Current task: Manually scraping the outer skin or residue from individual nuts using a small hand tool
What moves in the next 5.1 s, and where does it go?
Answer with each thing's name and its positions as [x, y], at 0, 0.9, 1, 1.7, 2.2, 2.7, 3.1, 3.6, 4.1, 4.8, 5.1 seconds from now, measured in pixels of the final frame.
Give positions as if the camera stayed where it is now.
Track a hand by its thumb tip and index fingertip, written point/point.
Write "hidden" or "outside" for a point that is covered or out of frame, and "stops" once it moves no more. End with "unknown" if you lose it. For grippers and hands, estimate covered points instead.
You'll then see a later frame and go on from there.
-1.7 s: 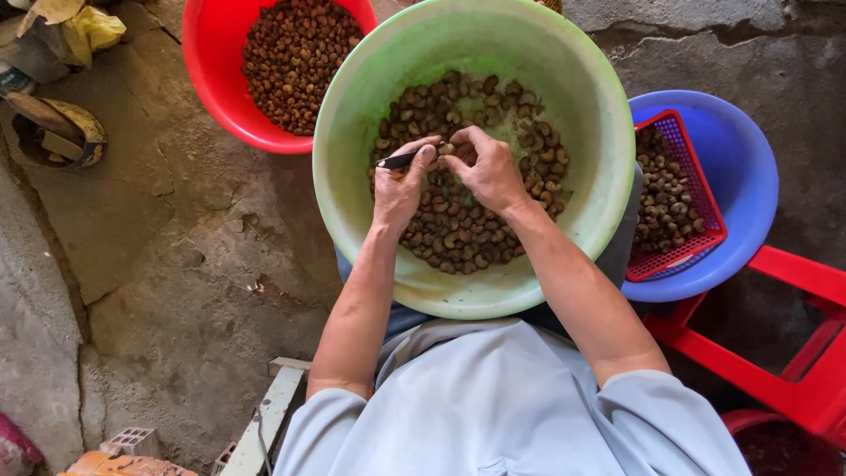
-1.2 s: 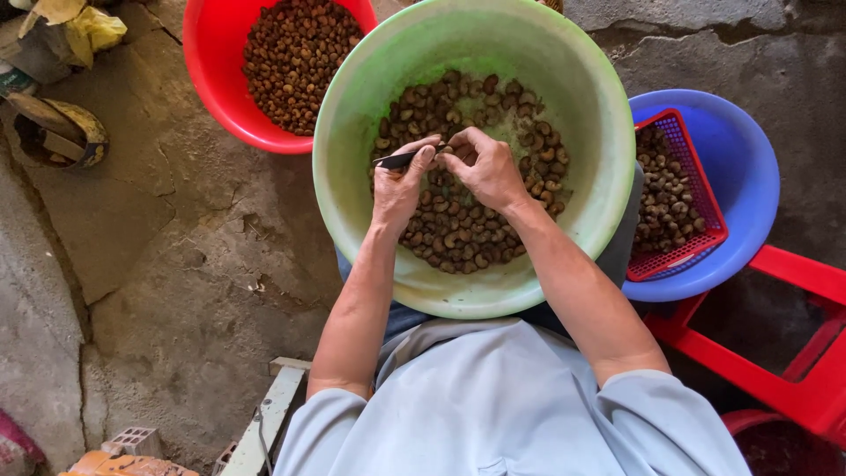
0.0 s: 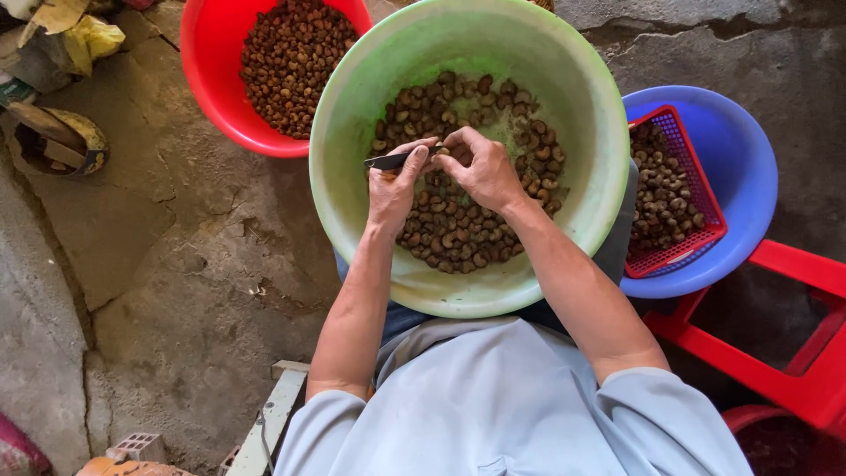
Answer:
small black-handled knife: [390, 161] [389, 163] [396, 162] [411, 164] [418, 167] [396, 167] [403, 165] [396, 162] [394, 162] [406, 165] [405, 165]
brown cashew nut: [442, 151] [526, 120] hidden hidden hidden hidden hidden hidden hidden hidden hidden
left hand: [423, 147]/[431, 138] [420, 149]/[427, 148] [427, 152]/[432, 145] [437, 160]/[444, 152] [442, 162]/[446, 154] [420, 148]/[430, 139] [434, 150]/[440, 140] [426, 147]/[435, 136] [423, 145]/[432, 136] [437, 153]/[443, 147] [435, 152]/[442, 146]
right hand: [439, 159]/[446, 147] [518, 132]/[529, 124] [599, 135]/[611, 128] [653, 163]/[652, 163] [537, 208]/[531, 202] [451, 152]/[450, 139] [447, 150]/[444, 137] [438, 161]/[437, 141] [439, 163]/[440, 141] [444, 165]/[446, 142] [442, 164]/[446, 143]

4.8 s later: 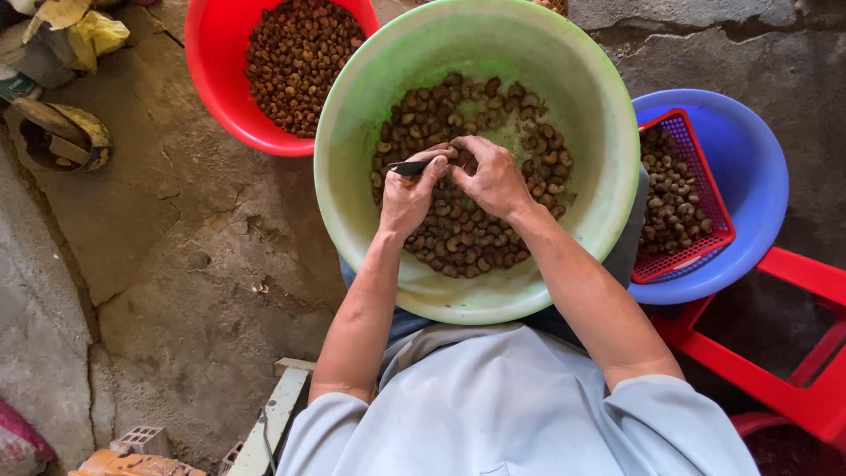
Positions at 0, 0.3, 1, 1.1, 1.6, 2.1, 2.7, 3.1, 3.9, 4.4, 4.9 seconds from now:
brown cashew nut: [452, 155] [451, 155] [453, 154] [454, 154] [451, 154] [452, 155] [455, 154] [552, 118] hidden hidden hidden
left hand: [443, 156]/[449, 150] [440, 156]/[448, 150] [442, 156]/[448, 149] [433, 152]/[442, 144] [440, 154]/[446, 147] [440, 154]/[449, 146] [448, 158]/[454, 149] [427, 150]/[433, 143] [436, 159]/[439, 150] [434, 159]/[438, 148] [429, 157]/[435, 145]
right hand: [449, 168]/[452, 145] [448, 167]/[452, 146] [448, 166]/[456, 145] [445, 166]/[455, 145] [448, 166]/[455, 145] [446, 166]/[456, 144] [447, 164]/[456, 144] [540, 135]/[551, 101] [545, 158]/[546, 139] [457, 229]/[451, 221] [448, 211]/[454, 199]

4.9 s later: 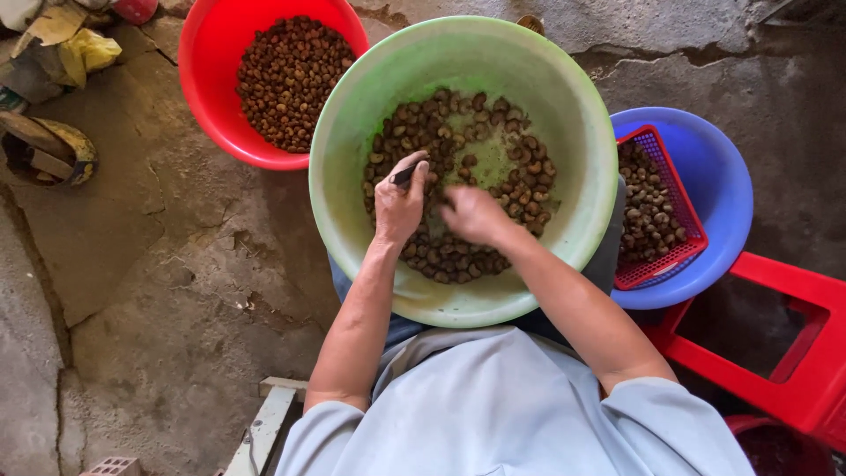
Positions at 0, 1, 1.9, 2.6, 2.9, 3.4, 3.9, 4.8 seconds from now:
right hand: [440, 219]/[445, 208] [451, 162]/[450, 143] [450, 161]/[444, 149] [446, 163]/[443, 146] [449, 159]/[445, 147] [445, 163]/[443, 148] [455, 163]/[445, 151] [585, 143]/[592, 113]

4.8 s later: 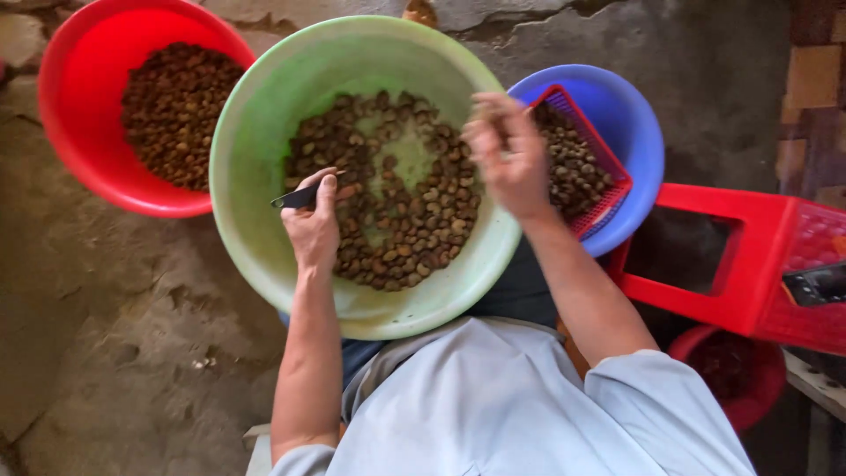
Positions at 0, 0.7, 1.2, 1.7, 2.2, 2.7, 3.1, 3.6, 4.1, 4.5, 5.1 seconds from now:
small black-handled knife: [300, 197] [315, 195] [320, 197] [322, 196] [313, 199] [298, 197] [299, 198] [297, 196] [303, 197] [308, 197] [295, 201]
right hand: [482, 129]/[481, 98] [512, 158]/[502, 145] [376, 271]/[374, 256] [380, 263]/[372, 251] [357, 172]/[353, 158] [351, 177]/[349, 166] [349, 181]/[353, 165] [347, 194]/[353, 174] [350, 196]/[358, 175] [356, 189]/[369, 178] [358, 159]/[343, 175]

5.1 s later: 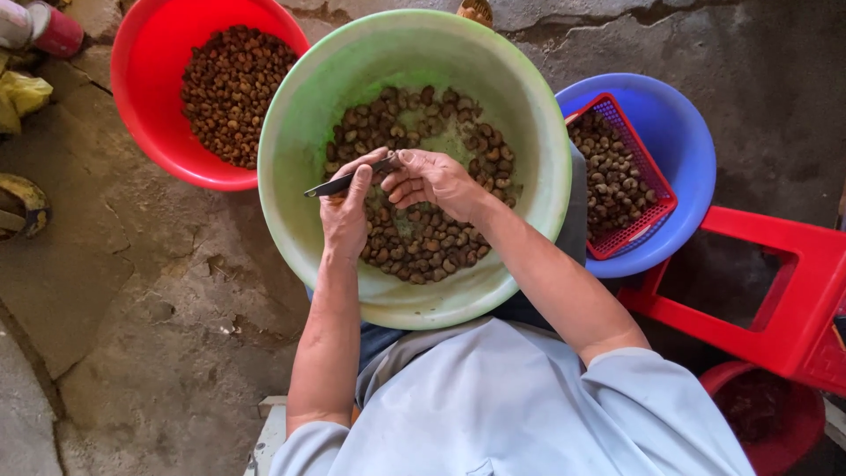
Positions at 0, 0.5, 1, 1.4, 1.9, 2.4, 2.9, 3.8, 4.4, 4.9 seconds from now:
small black-handled knife: [336, 185] [341, 184] [358, 183] [365, 186] [357, 184] [360, 185] [347, 183] stops
brown cashew nut: hidden hidden hidden hidden [410, 175] [395, 162] stops
left hand: [367, 164]/[377, 154] [371, 167]/[377, 160] [387, 174]/[390, 164] [391, 173]/[396, 165] [388, 172]/[391, 163] [385, 169]/[387, 159] [376, 167]/[382, 156] stops
right hand: [400, 150]/[383, 165] [518, 148]/[515, 115] [650, 166]/[666, 152] [450, 200]/[457, 194] [411, 187]/[411, 169] [397, 164]/[391, 150] [395, 167]/[385, 149] [388, 172]/[386, 155] [392, 171]/[391, 152] [393, 164]/[390, 163]

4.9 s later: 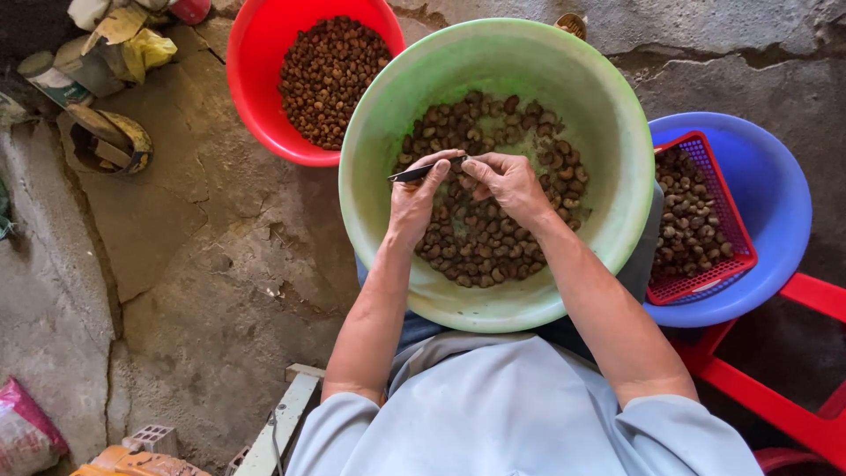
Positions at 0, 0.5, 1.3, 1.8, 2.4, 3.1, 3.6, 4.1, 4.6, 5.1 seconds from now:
small black-handled knife: [415, 173] [413, 173] [433, 180] [434, 180] [447, 182] [425, 179] [435, 174] stops
brown cashew nut: [463, 160] [463, 159] [725, 165] hidden hidden hidden hidden hidden hidden hidden
left hand: [448, 161]/[457, 150] [445, 161]/[453, 151] [459, 175]/[464, 165] [458, 175]/[460, 165] [460, 179]/[464, 171] [450, 166]/[454, 155] [456, 173]/[469, 166] [459, 176]/[471, 169] [450, 169]/[463, 159] [459, 174]/[472, 165]
right hand: [466, 162]/[462, 161] [468, 161]/[462, 158] [720, 170]/[734, 154] [539, 174]/[541, 162] [529, 212]/[525, 202] [466, 171]/[465, 161] [462, 176]/[475, 165] [455, 189]/[459, 175] [467, 180]/[475, 165] [472, 179]/[481, 163]

